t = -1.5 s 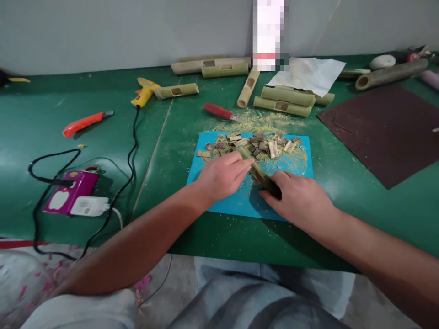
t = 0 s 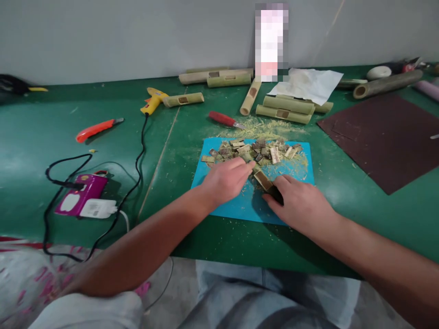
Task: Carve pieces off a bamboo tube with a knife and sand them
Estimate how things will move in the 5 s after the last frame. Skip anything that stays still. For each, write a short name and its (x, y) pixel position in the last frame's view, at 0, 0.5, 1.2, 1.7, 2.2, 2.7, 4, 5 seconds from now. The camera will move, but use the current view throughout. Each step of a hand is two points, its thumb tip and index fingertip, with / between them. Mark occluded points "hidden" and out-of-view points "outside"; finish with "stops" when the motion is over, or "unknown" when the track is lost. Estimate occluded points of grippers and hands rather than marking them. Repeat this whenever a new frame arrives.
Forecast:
left hand: (246, 165)/(250, 159) (248, 165)/(253, 160) (247, 167)/(251, 160) (247, 168)/(252, 161) (249, 168)/(253, 164) (247, 171)/(254, 164) (248, 171)/(253, 164) (250, 174)/(256, 166)

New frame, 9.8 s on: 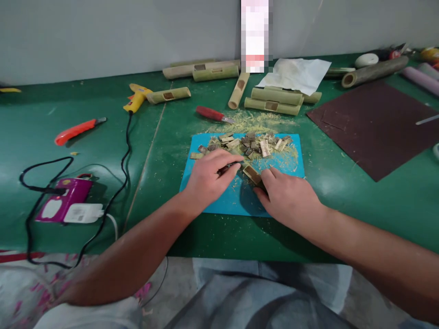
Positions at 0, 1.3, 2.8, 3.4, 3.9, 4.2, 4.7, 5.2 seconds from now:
left hand: (238, 163)/(244, 160) (245, 172)/(247, 167) (248, 169)/(246, 173) (248, 171)/(247, 173) (242, 161)/(246, 158) (240, 162)/(243, 157) (238, 162)/(243, 157) (235, 159)/(241, 153)

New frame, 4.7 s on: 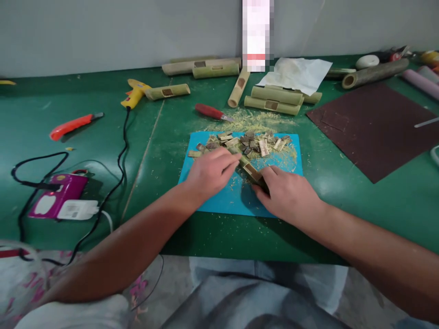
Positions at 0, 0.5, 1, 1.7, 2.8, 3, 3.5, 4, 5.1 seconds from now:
small folded piece of dark sandpaper: (228, 166) (226, 159) (223, 151) (252, 168) (253, 173) (254, 173) (254, 173) (255, 176) (217, 159)
left hand: (236, 161)/(242, 156) (234, 158)/(240, 152) (232, 150)/(233, 152) (255, 167)/(249, 171) (252, 175)/(247, 170) (252, 176)/(249, 172) (252, 177)/(251, 173) (252, 179)/(252, 176) (232, 157)/(234, 160)
right hand: (257, 186)/(264, 183) (258, 184)/(265, 182) (257, 184)/(266, 183) (263, 173)/(260, 166) (258, 175)/(253, 178) (259, 176)/(256, 183) (259, 176)/(255, 176) (260, 176)/(257, 175) (252, 185)/(264, 178)

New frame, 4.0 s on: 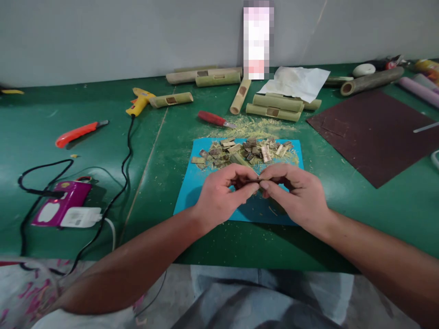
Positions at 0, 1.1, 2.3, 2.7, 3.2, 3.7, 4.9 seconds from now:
small folded piece of dark sandpaper: (259, 182) (220, 165) hidden hidden hidden hidden hidden
left hand: (256, 185)/(256, 182) (235, 163)/(237, 166) (241, 163)/(244, 162) (243, 165)/(245, 165) (243, 165)/(244, 166) (245, 166)/(245, 168) (246, 168)/(245, 169)
right hand: (263, 183)/(261, 181) (256, 191)/(267, 184) (263, 190)/(269, 191) stops

